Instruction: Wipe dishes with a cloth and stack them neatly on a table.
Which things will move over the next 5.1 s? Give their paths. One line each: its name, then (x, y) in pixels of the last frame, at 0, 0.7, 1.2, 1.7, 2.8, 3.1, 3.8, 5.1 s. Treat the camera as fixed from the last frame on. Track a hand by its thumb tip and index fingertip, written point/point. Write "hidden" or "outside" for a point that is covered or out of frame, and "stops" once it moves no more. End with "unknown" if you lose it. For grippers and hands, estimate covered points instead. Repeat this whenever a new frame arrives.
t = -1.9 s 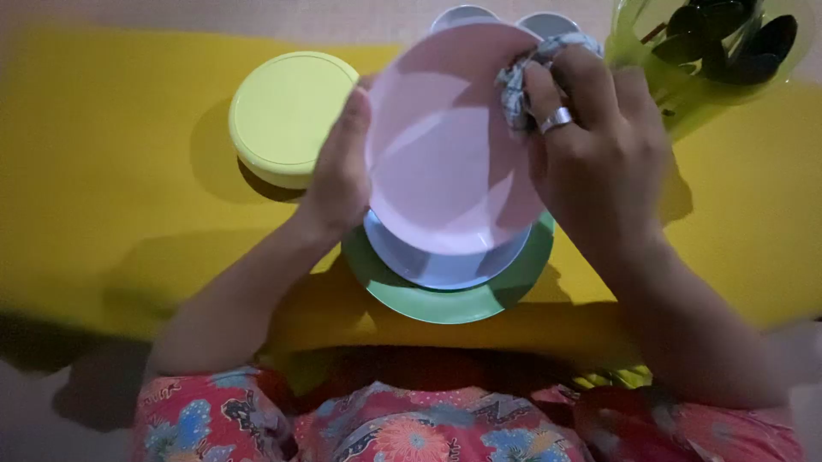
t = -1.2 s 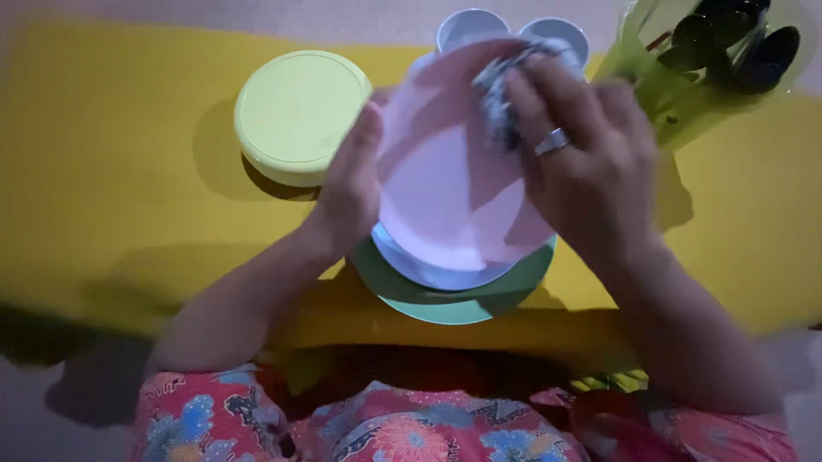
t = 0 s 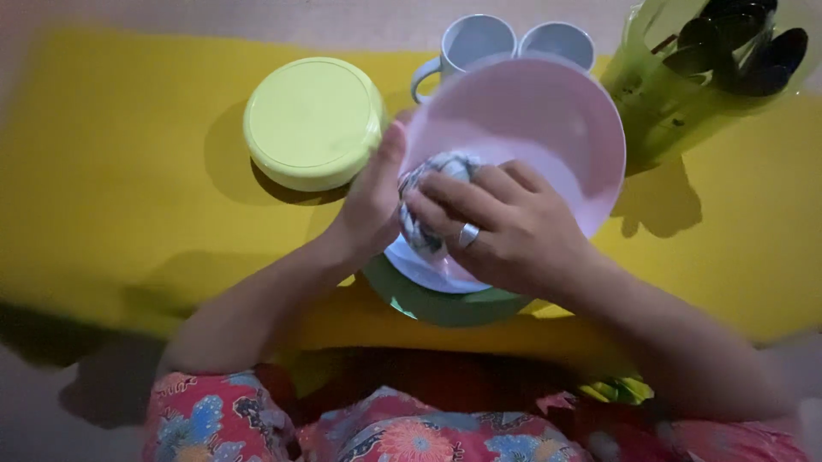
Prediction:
pink plastic dish: (511, 164) (513, 192) (474, 120) (476, 158) (446, 96) (507, 163) (442, 85) (453, 116)
checkered dish cloth: (433, 193) (483, 144) (454, 210) (548, 89) (469, 167) (436, 176) (404, 218) (662, 78)
left hand: (390, 122)/(445, 106) (417, 144)/(464, 129) (337, 96)/(398, 69) (379, 107)/(431, 103) (309, 79)/(365, 45) (389, 126)/(436, 111) (301, 76)/(373, 55) (290, 82)/(378, 127)
right hand: (450, 237)/(411, 197) (491, 173)/(475, 127) (467, 255)/(444, 233) (544, 119)/(532, 95) (489, 200)/(467, 166) (455, 223)/(429, 182) (438, 257)/(399, 230) (612, 145)/(617, 159)

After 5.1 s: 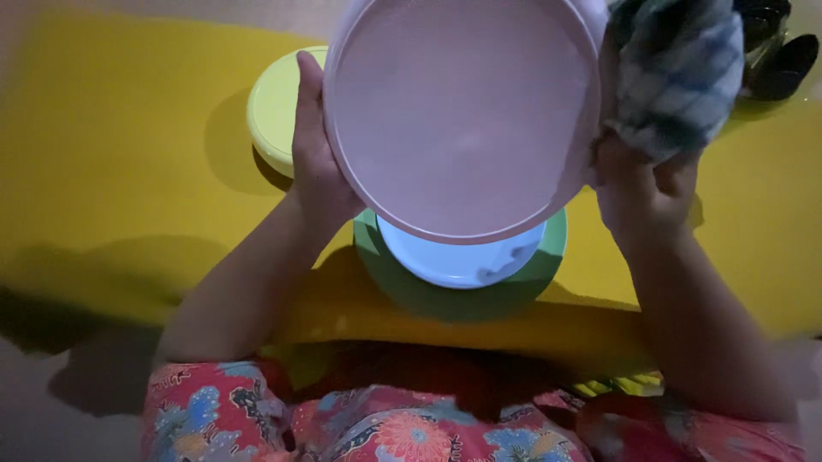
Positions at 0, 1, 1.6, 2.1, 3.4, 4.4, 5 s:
pink plastic dish: (462, 109) (461, 66) (505, 153) (505, 183) (438, 80) (487, 107) (280, 29)
checkered dish cloth: (674, 77) (454, 180) (534, 101) (523, 105) (500, 135) (428, 203) (485, 149)
left hand: (299, 69)/(387, 118) (303, 88)/(408, 65) (395, 144)/(458, 128) (407, 140)/(473, 130) (283, 77)/(363, 45) (338, 107)/(429, 102) outside
right hand: (621, 144)/(624, 158) (452, 210)/(412, 223) (535, 133)/(558, 54) (495, 151)/(508, 93) (468, 186)/(516, 107) (430, 257)/(391, 232) (494, 151)/(493, 142)

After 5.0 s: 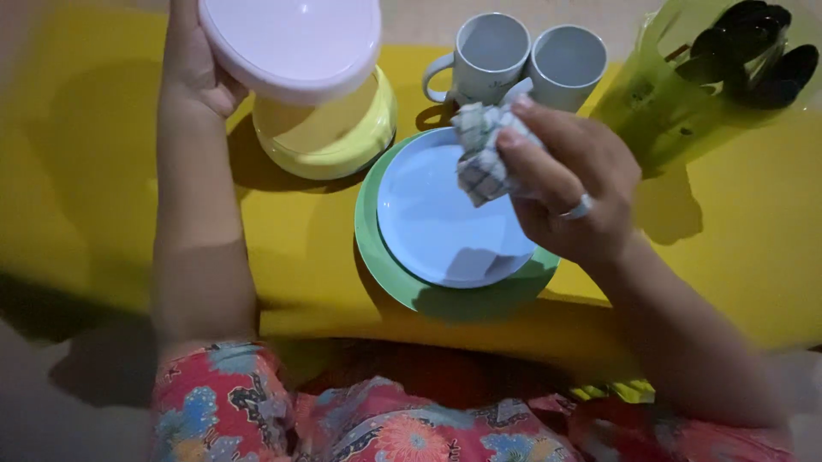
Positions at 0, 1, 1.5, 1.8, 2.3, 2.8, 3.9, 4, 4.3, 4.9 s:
pink plastic dish: (290, 28) (327, 116) stops
blue plastic dish: (457, 209) (457, 209) (457, 209) (471, 221) (472, 208) (512, 185) (530, 155) (526, 144) (530, 158) (539, 155)
checkered dish cloth: (491, 151) (476, 166) (485, 149) (472, 170) (489, 143) (541, 90) (499, 104) (459, 136) (471, 125) (469, 135)
left hand: outside (282, 38)/(283, 23) (437, 144)/(445, 126) (432, 155)/(433, 137) (432, 130)/(432, 121) (450, 91)/(482, 109) (417, 108)/(457, 89) (400, 97)/(449, 82) (411, 99)/(460, 88) (418, 111)/(462, 92)
right hand: (500, 154)/(499, 145) (482, 190)/(486, 133) (486, 175)/(490, 113) (483, 196)/(470, 144) (495, 175)/(491, 120) (573, 150)/(575, 15) (459, 166)/(462, 98) (442, 204)/(430, 141) (457, 181)/(453, 120) (450, 189)/(457, 125)

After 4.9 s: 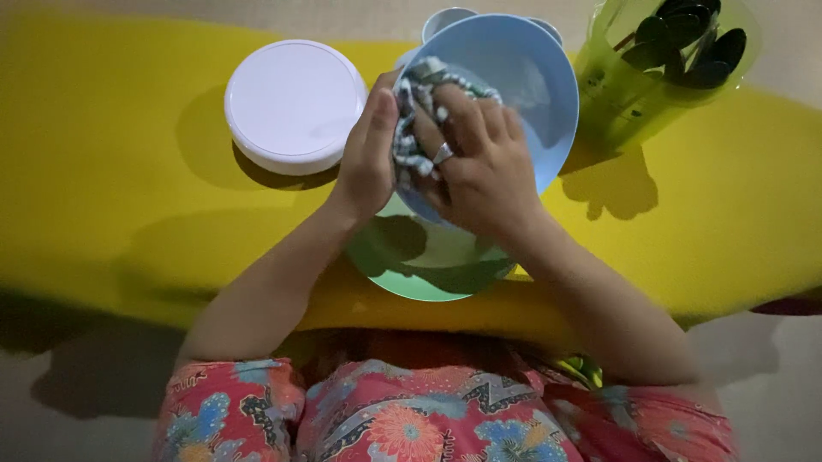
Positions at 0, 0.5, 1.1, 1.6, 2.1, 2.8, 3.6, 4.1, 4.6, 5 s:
blue plastic dish: (484, 121) (479, 130) (414, 74) (483, 132) (479, 135) (443, 94) (474, 149) (461, 123) (460, 89) (481, 133)
checkered dish cloth: (430, 115) (425, 119) (460, 107) (447, 91) (467, 87) (451, 150) (428, 153) (462, 87) (420, 134) (452, 93)
left hand: (380, 94)/(422, 75) (369, 82)/(413, 71) (299, 64)/(339, 36) (381, 89)/(421, 70) (376, 90)/(419, 73) (321, 68)/(370, 51) (392, 97)/(437, 89) (362, 83)/(411, 73) (339, 75)/(388, 61) (384, 92)/(424, 70)
right hand: (417, 169)/(418, 106) (420, 172)/(409, 112) (468, 148)/(485, 93) (451, 146)/(446, 85) (460, 134)/(463, 81) (451, 194)/(437, 190) (424, 189)/(405, 163) (466, 131)/(460, 67) (434, 181)/(407, 128) (456, 138)/(436, 93)

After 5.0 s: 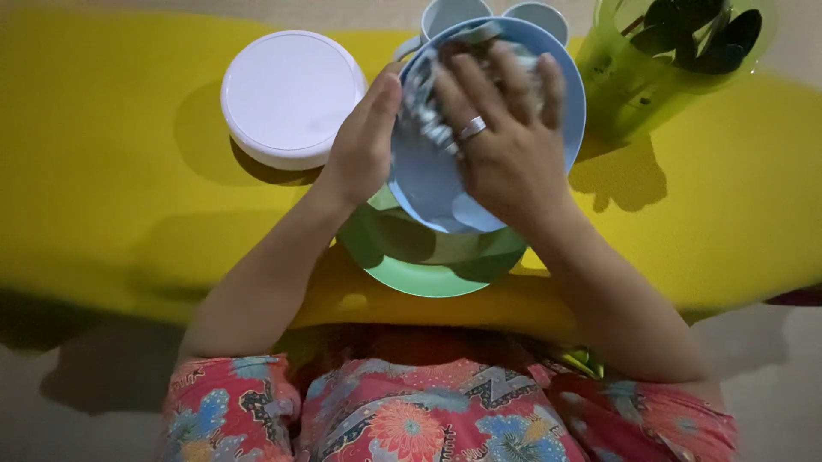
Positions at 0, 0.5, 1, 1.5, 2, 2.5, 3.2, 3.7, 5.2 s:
blue plastic dish: (487, 124) (397, 55) (429, 55) (499, 119) (488, 117) (478, 175) (477, 172) (429, 64) (461, 148)
checkered dish cloth: (456, 83) (448, 114) (435, 162) (644, 83) (621, 88) (559, 130) (565, 115) (559, 89) (484, 67)
left hand: (386, 82)/(427, 59) (268, 35)/(318, 2) (291, 36)/(367, 24) (340, 94)/(426, 101) (361, 94)/(424, 118) (420, 140)/(438, 168) (400, 114)/(421, 161) (291, 47)/(361, 25) (385, 103)/(446, 105)
right hand: (461, 129)/(440, 83) (445, 153)/(470, 93) (445, 168)/(449, 153) (683, 45)/(652, 51) (661, 52)/(623, 55) (578, 107)/(562, 110) (580, 115)/(569, 120) (555, 138)/(575, 93) (486, 108)/(511, 24)

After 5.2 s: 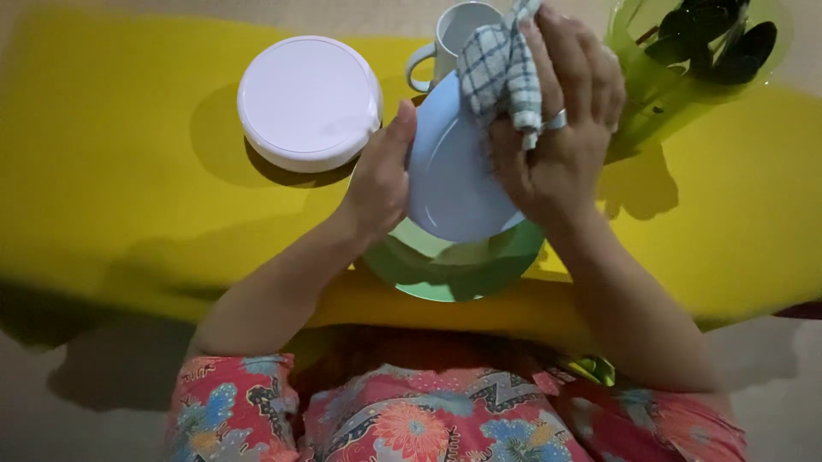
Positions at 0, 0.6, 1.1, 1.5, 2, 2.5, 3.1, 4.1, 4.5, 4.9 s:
blue plastic dish: (478, 154) (457, 114) (301, 76) (309, 98) stops
checkered dish cloth: (501, 74) (579, 50) (526, 101) (508, 112) (526, 109) (512, 134) (518, 125) (457, 101) (444, 124) (454, 125)
left hand: (401, 108)/(461, 111) (382, 98)/(403, 80) (232, 24)/(244, 6) (255, 38)/(252, 36) (278, 53)/(261, 31) (488, 177)/(488, 124) (429, 140)/(455, 82) (433, 121)/(394, 50) (422, 122)/(426, 88) (419, 97)/(426, 63)
right hand: (501, 114)/(529, 32) (575, 74)/(578, 58) (533, 106)/(538, 78) (509, 114)/(515, 88) (536, 102)/(528, 73) (570, 87)/(540, 98) (569, 71)/(557, 89) (499, 108)/(476, 102) (498, 117)/(454, 90) (484, 143)/(475, 108)

